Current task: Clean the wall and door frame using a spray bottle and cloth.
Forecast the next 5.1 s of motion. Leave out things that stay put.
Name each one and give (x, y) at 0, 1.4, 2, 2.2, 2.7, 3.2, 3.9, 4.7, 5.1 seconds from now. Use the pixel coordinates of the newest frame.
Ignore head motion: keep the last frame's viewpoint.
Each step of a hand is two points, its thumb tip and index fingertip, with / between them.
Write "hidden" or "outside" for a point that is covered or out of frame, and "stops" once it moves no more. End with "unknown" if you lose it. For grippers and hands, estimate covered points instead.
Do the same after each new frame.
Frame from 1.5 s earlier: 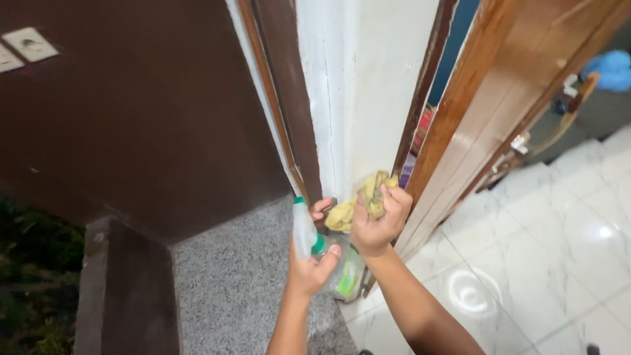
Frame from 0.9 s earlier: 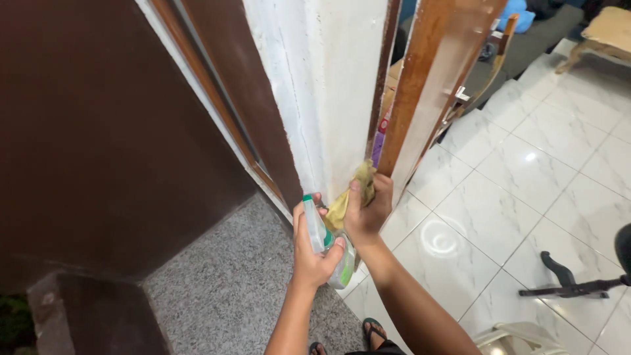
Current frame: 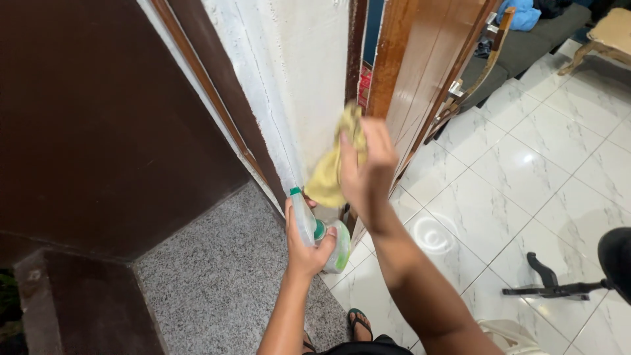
clear spray bottle with green nozzle: (323, 234) (308, 226) (314, 227) (322, 226) (330, 232) (317, 234) (316, 244) stops
yellow cleaning cloth: (337, 163) (335, 192) (335, 191) (350, 168) (347, 171) (335, 182) (324, 165) (347, 184) (340, 175)
left hand: (330, 231)/(311, 200) (318, 227)/(303, 200) (323, 227)/(311, 205) (333, 227)/(321, 205) (339, 231)/(327, 210) (327, 233)/(311, 208) (321, 238)/(308, 216) (317, 235)/(301, 215) (322, 234)/(308, 215)
right hand: (347, 132)/(355, 119) (338, 192)/(343, 179) (338, 192)/(340, 179) (354, 156)/(361, 145) (347, 160)/(351, 148) (332, 178)/(337, 162) (330, 161)/(330, 131) (329, 202)/(336, 189) (332, 188)/(348, 171)

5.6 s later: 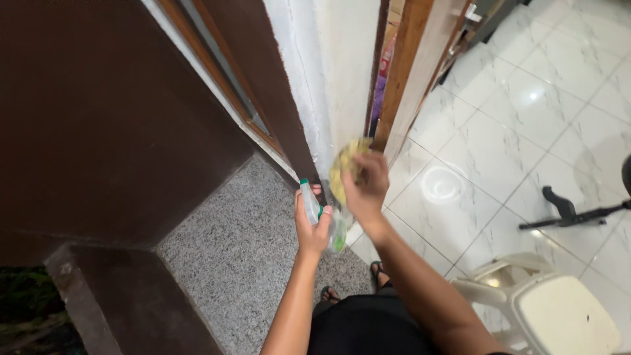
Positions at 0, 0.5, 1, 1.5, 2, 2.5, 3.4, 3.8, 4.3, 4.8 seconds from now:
clear spray bottle with green nozzle: (322, 215) (335, 213) (330, 218) (327, 218) (314, 217) (316, 219) (324, 210) (328, 211) (335, 215) (318, 218)
yellow cleaning cloth: (348, 166) (358, 165) (353, 177) (343, 179) (334, 162) (344, 163) (343, 179) (350, 174) (394, 148) (339, 172)
left hand: (329, 208)/(317, 188) (343, 207)/(333, 189) (334, 210)/(313, 187) (333, 208)/(308, 188) (318, 210)/(295, 188) (321, 212)/(303, 191) (329, 203)/(322, 188) (333, 205)/(326, 189) (343, 210)/(337, 193) (320, 209)/(306, 189)
right hand: (345, 170)/(356, 159) (359, 173)/(367, 162) (358, 184)/(360, 173) (349, 190)/(345, 177) (336, 176)/(335, 159) (352, 162)/(355, 144) (341, 188)/(342, 179) (353, 181)/(358, 176) (393, 153)/(410, 149) (344, 170)/(356, 161)

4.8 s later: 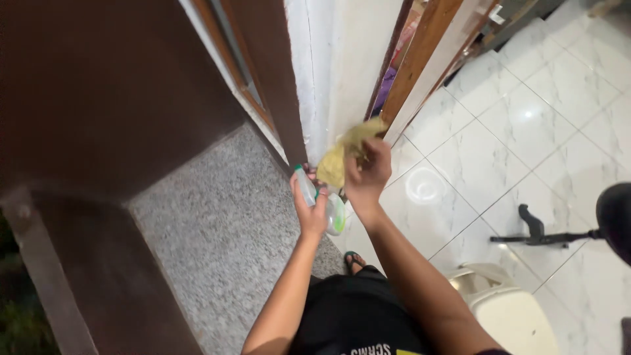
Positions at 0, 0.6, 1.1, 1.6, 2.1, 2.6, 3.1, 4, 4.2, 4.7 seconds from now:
clear spray bottle with green nozzle: (320, 199) (314, 207) (307, 213) (336, 189) (350, 187) (345, 190) (349, 194) (365, 174) (362, 165) (357, 157)
yellow cleaning cloth: (345, 153) (315, 162) (280, 186) (292, 196) (311, 192) (316, 194) (320, 198) (330, 185) (327, 173) (323, 162)
left hand: (324, 189)/(309, 170) (314, 194)/(295, 169) (301, 199)/(292, 184) (301, 194)/(294, 196) (315, 194)/(310, 195) (325, 198)/(319, 199) (324, 204)/(317, 201) (334, 190)/(328, 188) (332, 177)/(330, 172) (331, 167)/(328, 162)
right hand: (350, 151)/(363, 142) (311, 181)/(312, 171) (307, 225)/(292, 180) (329, 188)/(327, 165) (336, 177)/(341, 175) (332, 183)/(336, 178) (337, 185)/(342, 183) (351, 164)/(359, 157) (353, 158)/(356, 148) (346, 146)/(348, 146)

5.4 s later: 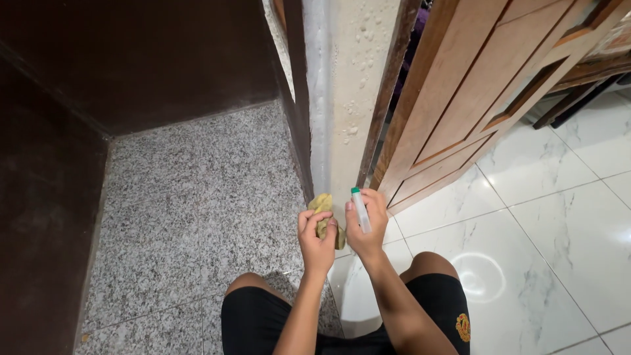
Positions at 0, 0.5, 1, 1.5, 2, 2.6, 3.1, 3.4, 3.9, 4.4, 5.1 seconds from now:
clear spray bottle with green nozzle: (361, 215) (364, 230) (365, 246) (365, 251) (367, 255) (369, 232) (342, 238) (337, 238) (312, 221) (316, 234) (300, 234)
yellow cleaning cloth: (325, 216) (330, 222) (336, 226) (338, 231) (340, 235) (351, 208) (348, 213) (342, 211) (333, 187) (341, 194) (345, 173)
left hand: (332, 222)/(330, 215) (338, 228)/(335, 222) (345, 234)/(342, 227) (348, 237)/(343, 230) (348, 240)/(343, 234) (371, 252)/(360, 212) (351, 245)/(343, 222) (341, 232)/(327, 209) (320, 220)/(312, 189) (324, 234)/(321, 203) (311, 244)/(304, 200)
right hand: (350, 202)/(353, 200) (354, 216)/(357, 221) (357, 229)/(361, 232) (358, 234)/(363, 236) (361, 234)/(364, 237) (365, 224)/(363, 214) (350, 232)/(350, 208) (345, 222)/(342, 211) (336, 177)/(343, 172) (344, 192)/(352, 191) (347, 172)/(357, 168)

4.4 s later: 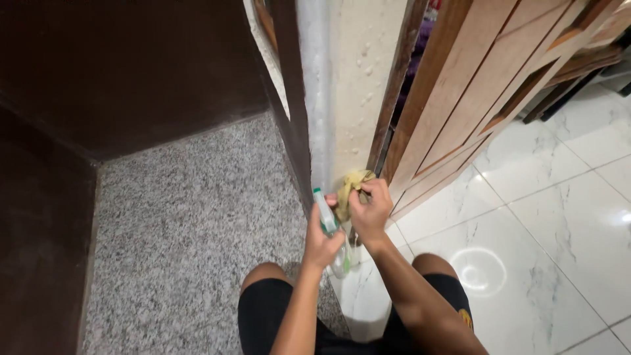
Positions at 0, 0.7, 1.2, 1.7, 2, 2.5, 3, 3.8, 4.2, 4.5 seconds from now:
clear spray bottle with green nozzle: (332, 231) (319, 231) (308, 239) (309, 239) (319, 239) (326, 241) (328, 231) (332, 234) (344, 236) (346, 232)
yellow cleaning cloth: (352, 190) (357, 169) (346, 201) (335, 206) (331, 200) (355, 210) (359, 210) (360, 203) (376, 183) (374, 193)
left hand: (339, 230)/(333, 201) (330, 239)/(319, 198) (317, 242)/(307, 213) (319, 246)/(309, 215) (331, 248)/(322, 222) (337, 250)/(328, 229) (338, 239)/(330, 218) (341, 240)/(336, 217) (356, 242)/(348, 215) (357, 241)/(351, 216)
right hand: (354, 189)/(363, 187) (358, 168)/(368, 163) (345, 201)/(354, 199) (334, 205)/(340, 207) (340, 202)/(351, 198) (369, 210)/(372, 207) (340, 208)/(358, 204) (345, 204)/(358, 202) (372, 179)/(379, 174) (375, 191)/(382, 186)

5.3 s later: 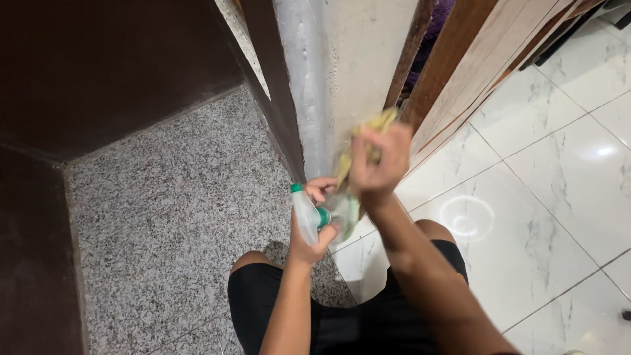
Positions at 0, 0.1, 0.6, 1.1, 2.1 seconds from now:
yellow cleaning cloth: (363, 144) (355, 170) (363, 165) (361, 164) (352, 170)
right hand: (356, 134)/(364, 131) (350, 159)/(357, 156) (358, 142)/(367, 140) (356, 137)/(359, 138) (353, 169)/(361, 168)

